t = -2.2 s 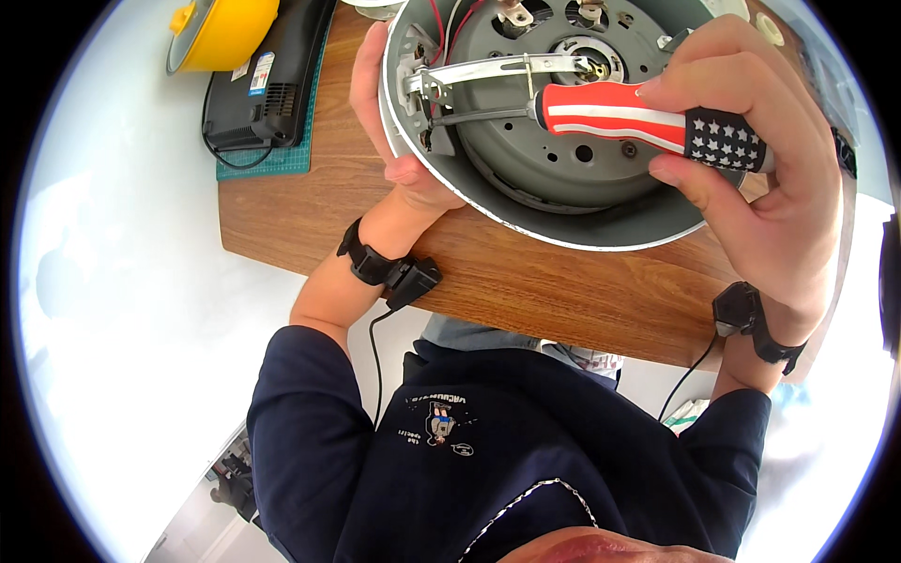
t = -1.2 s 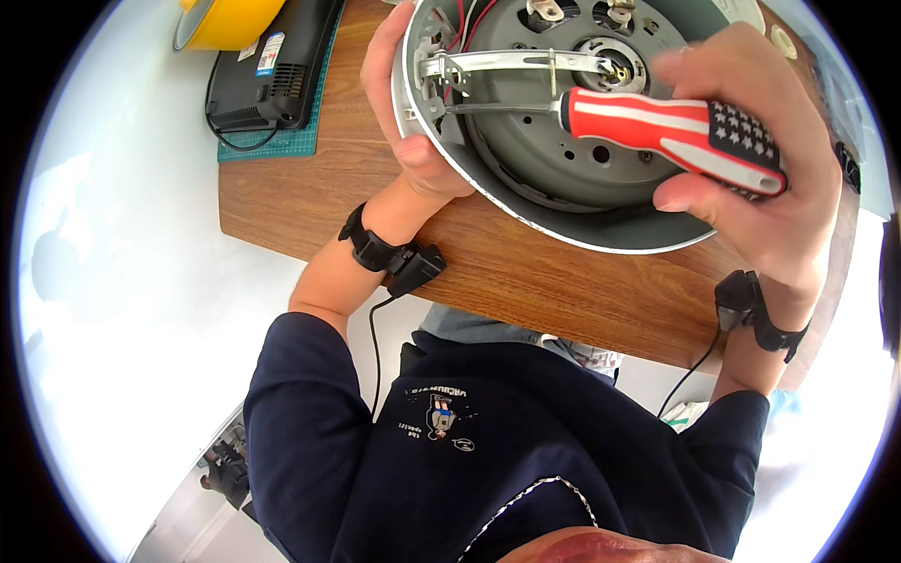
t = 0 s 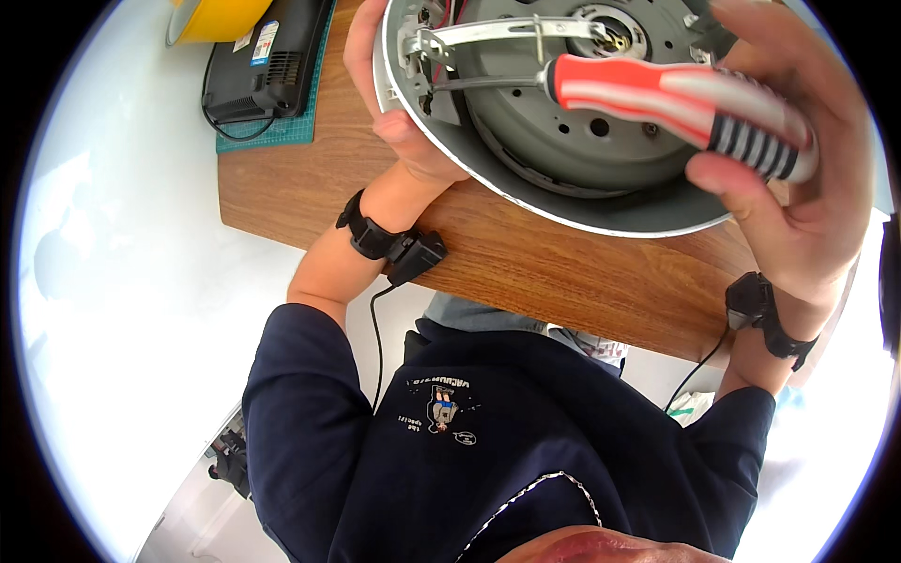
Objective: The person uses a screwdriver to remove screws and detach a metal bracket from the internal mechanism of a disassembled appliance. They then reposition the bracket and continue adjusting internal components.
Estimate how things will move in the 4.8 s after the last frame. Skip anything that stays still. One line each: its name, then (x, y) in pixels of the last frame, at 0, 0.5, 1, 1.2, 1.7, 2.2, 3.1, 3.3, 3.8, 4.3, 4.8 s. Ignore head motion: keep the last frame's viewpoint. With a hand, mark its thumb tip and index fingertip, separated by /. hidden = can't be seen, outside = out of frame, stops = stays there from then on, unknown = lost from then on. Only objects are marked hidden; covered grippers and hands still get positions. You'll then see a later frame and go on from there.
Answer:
stars-and-stripes screwdriver: (648, 96) (647, 87) (654, 87) (652, 87) (656, 93) (651, 93) (648, 88) (655, 89) (665, 93) (667, 92) (659, 91)
open rice cooker body: (567, 84) (568, 80) (574, 85) (570, 84) (574, 88) (577, 85) (586, 75) stops
left hand: (367, 143)/outside (366, 138)/outside (356, 147)/(364, 4) (351, 153)/(358, 5) (389, 141)/outside (397, 151)/outside (462, 78)/outside (468, 82)/outside (437, 97)/outside (445, 90)/outside (437, 97)/outside
right hand: (710, 151)/(718, 22) (711, 150)/(724, 19) (707, 152)/(720, 21) (707, 155)/(723, 22) (713, 160)/(733, 25) (704, 166)/(711, 35) (713, 139)/(712, 52) (721, 138)/(721, 50) (731, 148)/(735, 58) (735, 139)/(741, 66) (729, 138)/(733, 66)

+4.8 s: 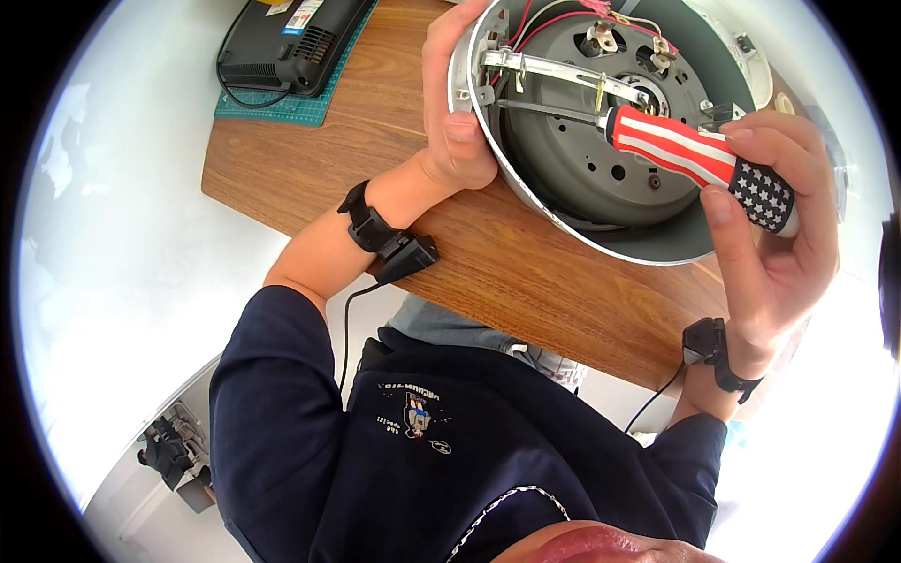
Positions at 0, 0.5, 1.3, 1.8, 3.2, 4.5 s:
stars-and-stripes screwdriver: (676, 148) (665, 152) (676, 167) (772, 187) (804, 140) (793, 128)
left hand: (491, 108)/outside (503, 105)/outside (470, 86)/(465, 4) (479, 148)/outside (422, 48)/(421, 41) (425, 33)/(421, 27)
right hand: (720, 191)/(736, 140) (693, 200)/(720, 126) (710, 214)/(724, 148) (794, 251)/(836, 187) (829, 213)/(858, 168) (824, 192)/(844, 148)

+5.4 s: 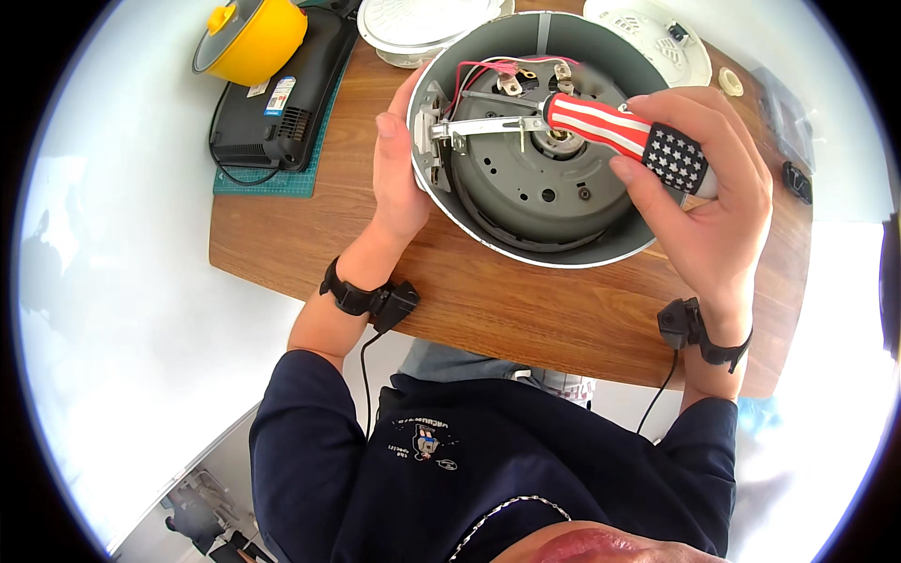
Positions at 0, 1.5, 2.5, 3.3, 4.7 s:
stars-and-stripes screwdriver: (598, 124) (578, 113) (577, 121) stops
left hand: (377, 112)/(443, 61) (413, 191)/(409, 77) (407, 175)/(398, 72) (414, 177)/(398, 75) (406, 180)/(406, 92)
right hand: (633, 159)/(644, 112) (605, 140)/(616, 98) (606, 144)/(619, 104) stops

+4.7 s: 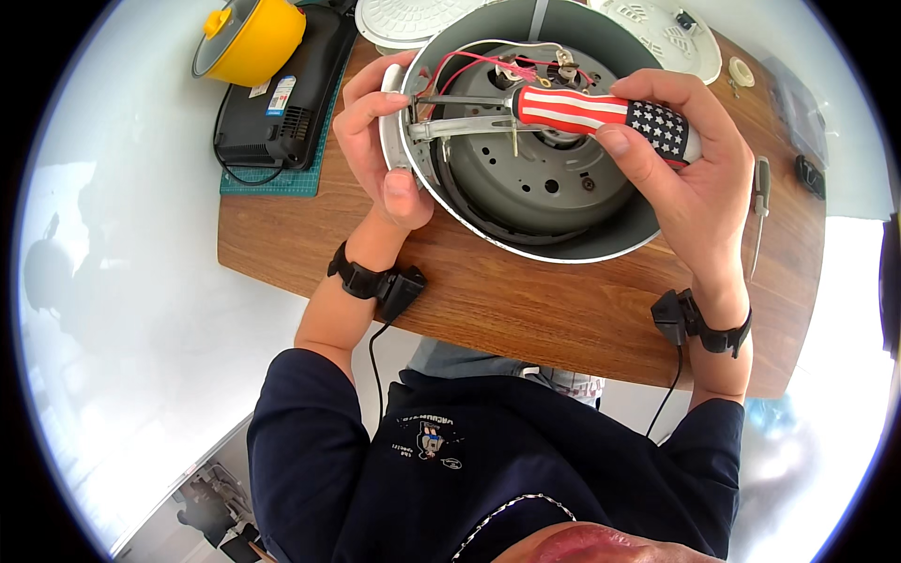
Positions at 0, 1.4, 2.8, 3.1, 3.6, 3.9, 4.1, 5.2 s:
stars-and-stripes screwdriver: (570, 110) (554, 85) (536, 98) (532, 102) (541, 111) (552, 119) (545, 119) (545, 124)
open rice cooker body: (541, 132) (528, 123) (525, 133) (529, 137) (541, 148) (539, 152) stops
left hand: (397, 179)/(396, 88) (375, 156)/(386, 64) (367, 131)/(400, 57) (366, 131)/(401, 58) (375, 128)/(410, 57) (378, 132)/(407, 57) (376, 129)/(408, 60) (382, 126)/(414, 61)
right hand: (601, 135)/(618, 93) (597, 112)/(607, 40) (571, 132)/(570, 65) (560, 145)/(562, 50) (560, 152)/(588, 62) (589, 127)/(607, 94) (581, 136)/(597, 101) (595, 162)/(568, 113)

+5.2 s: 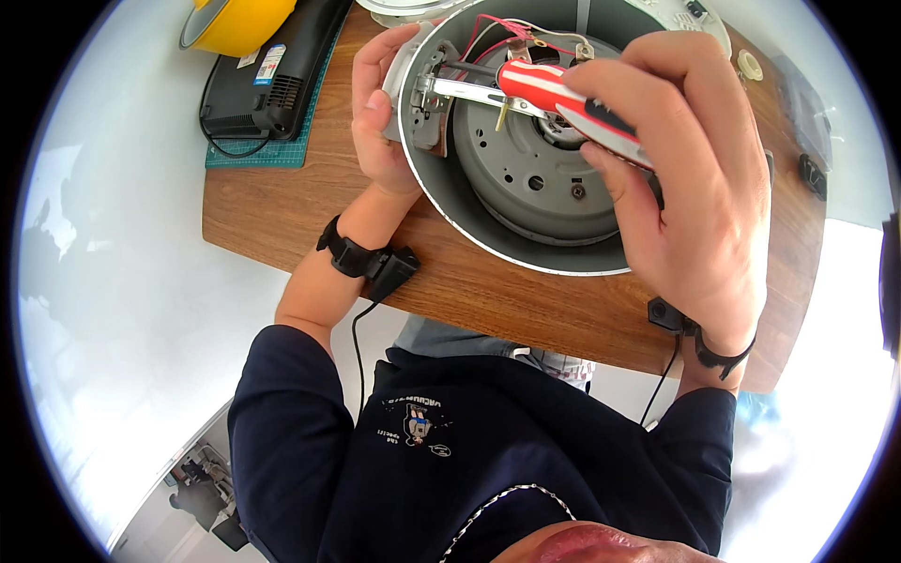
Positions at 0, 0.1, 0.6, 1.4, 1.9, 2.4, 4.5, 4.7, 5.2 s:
stars-and-stripes screwdriver: (555, 93) (561, 91) (589, 85) (600, 86) (600, 85) (603, 81) (580, 116) stops
open rice cooker body: (546, 129) (546, 129) (571, 138) (570, 141) (569, 141) (574, 136) (571, 142) stops
left hand: (376, 92)/(413, 28) (385, 94)/(411, 27) (416, 87)/(430, 39) (409, 95)/(418, 60) (408, 94)/(414, 62) (411, 94)/(415, 63) (412, 63)/(434, 43) stops
right hand: (605, 137)/(582, 82) (599, 136)/(594, 76) (625, 111)/(648, 63) (673, 75)/(675, 62) (676, 70)/(670, 56) (689, 47)/(662, 53) (645, 105)/(653, 95) (638, 108)/(651, 100) (648, 100)/(652, 94)

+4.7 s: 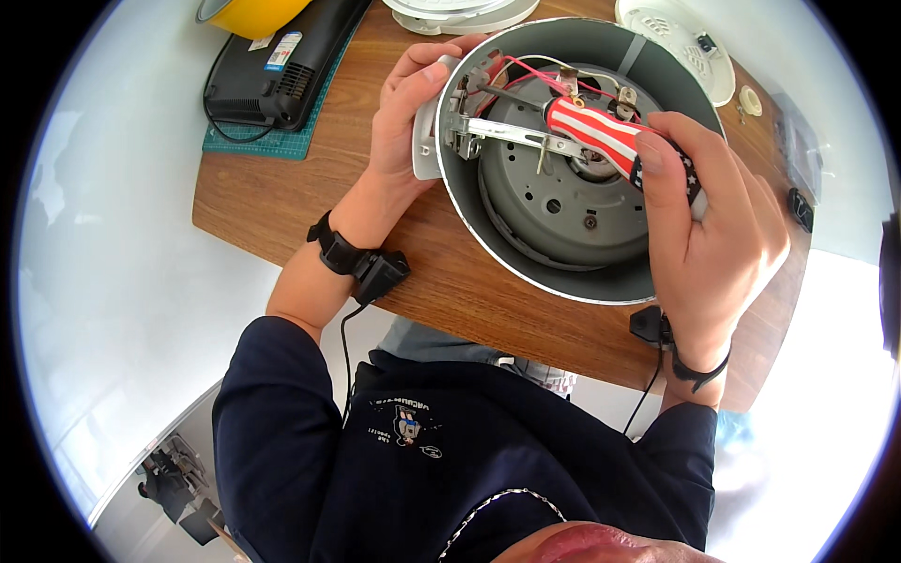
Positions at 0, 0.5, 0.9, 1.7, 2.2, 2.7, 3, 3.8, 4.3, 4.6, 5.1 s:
stars-and-stripes screwdriver: (595, 132) (598, 137) (605, 131) (607, 117) (606, 112) (604, 116) (607, 114) (606, 114) (605, 113) (610, 110) (606, 103)
open rice cooker body: (580, 160) (581, 162) (582, 162) (581, 156) (578, 151) (578, 152) (578, 153) (579, 151) (581, 149) (587, 146) (587, 141)
right hand: (652, 133)/(663, 126) (664, 126)/(665, 121) (676, 117)/(664, 116) (643, 138)/(654, 98) (642, 132)/(660, 74) (661, 110)/(661, 78) (649, 127)/(654, 83) (657, 107)/(660, 92) (685, 83)/(664, 108) (678, 89)/(661, 104) (663, 101)/(661, 84)

